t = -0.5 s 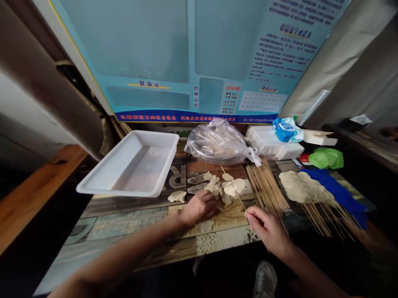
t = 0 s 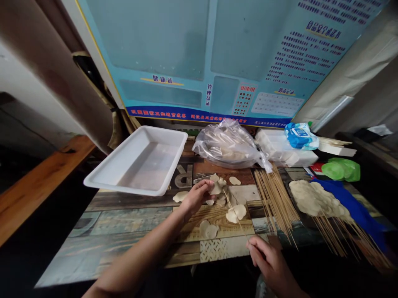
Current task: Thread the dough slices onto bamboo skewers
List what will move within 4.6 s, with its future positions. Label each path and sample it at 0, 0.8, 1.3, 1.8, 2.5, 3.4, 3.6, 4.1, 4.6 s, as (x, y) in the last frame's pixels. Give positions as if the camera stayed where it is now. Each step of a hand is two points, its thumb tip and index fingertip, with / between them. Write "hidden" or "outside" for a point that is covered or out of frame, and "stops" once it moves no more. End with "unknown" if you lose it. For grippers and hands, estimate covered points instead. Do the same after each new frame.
bamboo skewer: (238, 219) (228, 219) (229, 220) (228, 220) (251, 216) (241, 221) stops
pale dough slice: (236, 214) (225, 213) (226, 213) (225, 211) (248, 210) (238, 216) stops
pale dough slice: (215, 187) (215, 188) (216, 188) (222, 195) (244, 200) (233, 205) stops
small pale dough slice: (234, 180) (234, 180) (234, 180) (234, 180) (233, 180) (231, 190) (230, 188) (231, 192) (226, 192)
left hand: (215, 186)/(213, 185) (212, 186)/(212, 186) (214, 190)/(213, 189) (221, 197)/(218, 190) (236, 179)/(240, 178) (231, 190)/(227, 189) (229, 188)/(225, 186) (231, 193)/(228, 189) (231, 195)/(227, 187)
right hand: (249, 244)/(252, 259) (238, 240)/(240, 253) (239, 240)/(239, 252) (237, 239)/(237, 253) (261, 239)/(259, 251) (251, 245)/(251, 258) (253, 245)/(249, 255) (253, 244)/(247, 251) (253, 245)/(249, 255)

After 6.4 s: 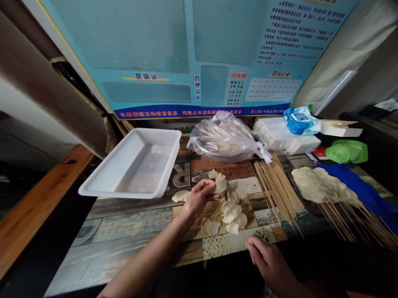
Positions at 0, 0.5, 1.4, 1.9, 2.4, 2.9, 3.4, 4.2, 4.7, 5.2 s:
bamboo skewer: (238, 224) (237, 223) (236, 220) (236, 222) (294, 192) (317, 189) hidden hidden hidden hidden
bamboo skewer: hidden hidden hidden hidden hidden hidden hidden (246, 199) (233, 216) hidden
pale dough slice: (237, 223) (236, 221) (236, 219) (234, 221) (294, 194) hidden hidden hidden hidden hidden
pale dough slice: (233, 214) (231, 212) (231, 210) (228, 213) (290, 184) hidden hidden hidden hidden hidden
small pale dough slice: (229, 207) (228, 205) (227, 203) (227, 206) (287, 177) hidden hidden hidden hidden hidden
pale dough slice: (220, 185) (220, 188) (222, 190) (221, 195) (281, 169) hidden hidden hidden hidden hidden
pale dough slice: hidden hidden hidden hidden hidden hidden hidden (218, 187) (209, 185) (204, 178)
left hand: (214, 185)/(213, 186) (219, 189)/(216, 186) (219, 193)/(218, 187) (228, 202)/(225, 196) (228, 202)/(227, 194) (225, 201)/(223, 193) (211, 183)/(210, 181) (214, 178)/(212, 181) (205, 181)/(201, 182) (199, 177)/(198, 177)
right hand: (248, 243)/(251, 257) (248, 241)/(248, 253) (246, 237)/(244, 247) (248, 239)/(245, 250) (308, 215)/(298, 218) (307, 202)/(310, 202) (287, 210)/(289, 212) (263, 235)/(263, 245) (249, 246)/(251, 261) unknown

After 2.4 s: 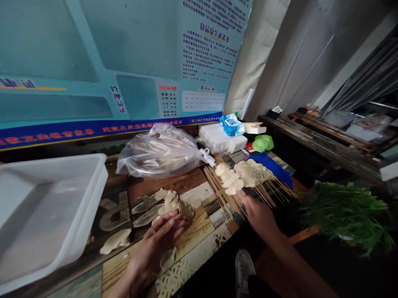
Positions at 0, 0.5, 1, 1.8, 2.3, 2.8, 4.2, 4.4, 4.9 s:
bamboo skewer: (234, 185) (249, 177) hidden hidden hidden hidden hidden hidden hidden
bamboo skewer: hidden hidden hidden (196, 209) (186, 233) hidden (184, 231) (189, 227) (198, 207)
pale dough slice: hidden hidden hidden (163, 209) (153, 210) (145, 205) (168, 213) (167, 209) (186, 191)
left hand: (176, 222)/(176, 213) (173, 221)/(171, 213) (154, 208)/(154, 206) (155, 201)/(155, 205) (146, 208)/(142, 210) (137, 206)/(136, 206) (160, 215)/(146, 200) (153, 211)/(153, 201) (180, 210)/(181, 205)
right hand: (245, 201)/(241, 206) (245, 190)/(247, 189) (235, 202)/(237, 203) (215, 238)/(217, 246) (204, 257)/(210, 270) unknown

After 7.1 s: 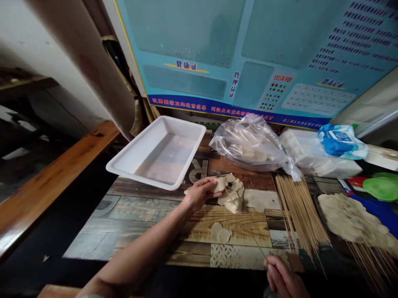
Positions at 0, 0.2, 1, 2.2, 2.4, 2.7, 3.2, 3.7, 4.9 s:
bamboo skewer: hidden hidden (246, 227) (245, 232) (245, 232) (245, 233) (245, 239) (260, 235) (249, 236)
pale dough slice: hidden hidden (232, 205) (231, 208) (229, 208) (229, 210) (233, 224) (252, 224) (242, 230)
pale dough slice: (218, 185) (218, 184) (223, 187) (227, 196) (229, 196) (230, 199) (235, 213) (248, 212) (236, 221)
pale dough slice: hidden hidden hidden hidden hidden hidden (230, 198) (233, 197) (222, 192)
left hand: (218, 182)/(218, 181) (218, 181)/(218, 180) (221, 186)/(222, 183) (229, 202)/(230, 198) (227, 197)/(231, 198) (229, 200)/(231, 204) (238, 218)/(237, 221) (231, 206)/(233, 203) (222, 191)/(223, 187)

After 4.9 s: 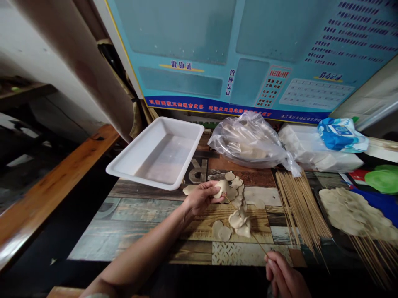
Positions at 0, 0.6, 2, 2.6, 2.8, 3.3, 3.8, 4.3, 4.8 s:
bamboo skewer: (250, 233) (249, 232) (252, 235) (250, 235) (251, 235) (252, 231) (252, 236) (374, 231) hidden
pale dough slice: (243, 228) (242, 226) (251, 237) (250, 235) (250, 236) (250, 231) (247, 234) (376, 222) hidden
pale dough slice: (238, 219) (236, 216) (244, 227) (243, 226) (244, 227) (244, 222) (241, 224) (372, 211) hidden
pale dough slice: (221, 190) (227, 193) (238, 215) (236, 213) (237, 214) (237, 210) (236, 212) (369, 201) hidden
pale dough slice: hidden hidden (228, 191) (234, 195) (229, 194) (232, 194) (235, 197) (361, 190) hidden
left hand: (221, 189)/(222, 186) (228, 197)/(225, 182) (226, 189)/(227, 190) (229, 196)/(231, 192) (227, 196)/(229, 192) (231, 200)/(231, 193) (235, 208)/(236, 200) (237, 207)/(233, 197) (235, 205)/(232, 198)
right hand: (270, 261)/(263, 265) (268, 260)/(261, 264) (271, 262)/(265, 266) (270, 260)/(264, 262) (271, 260)/(264, 262) (270, 255)/(262, 252) (267, 254)/(258, 258) outside/(391, 251) (316, 228)/(320, 231)

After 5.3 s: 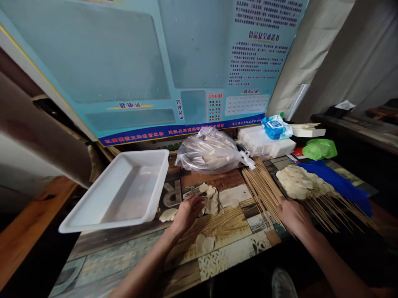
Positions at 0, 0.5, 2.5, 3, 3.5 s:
bamboo skewer: (274, 190) (287, 196) hidden hidden (227, 235)
pale dough slice: hidden (205, 192) (194, 193) (196, 196) (216, 215)
left hand: (205, 205)/(207, 203) (202, 194)/(204, 196) (192, 196)/(190, 190) (195, 199)/(195, 195) (217, 218)/(218, 209)
right hand: (280, 206)/(279, 206) (295, 223)/(292, 226) unknown

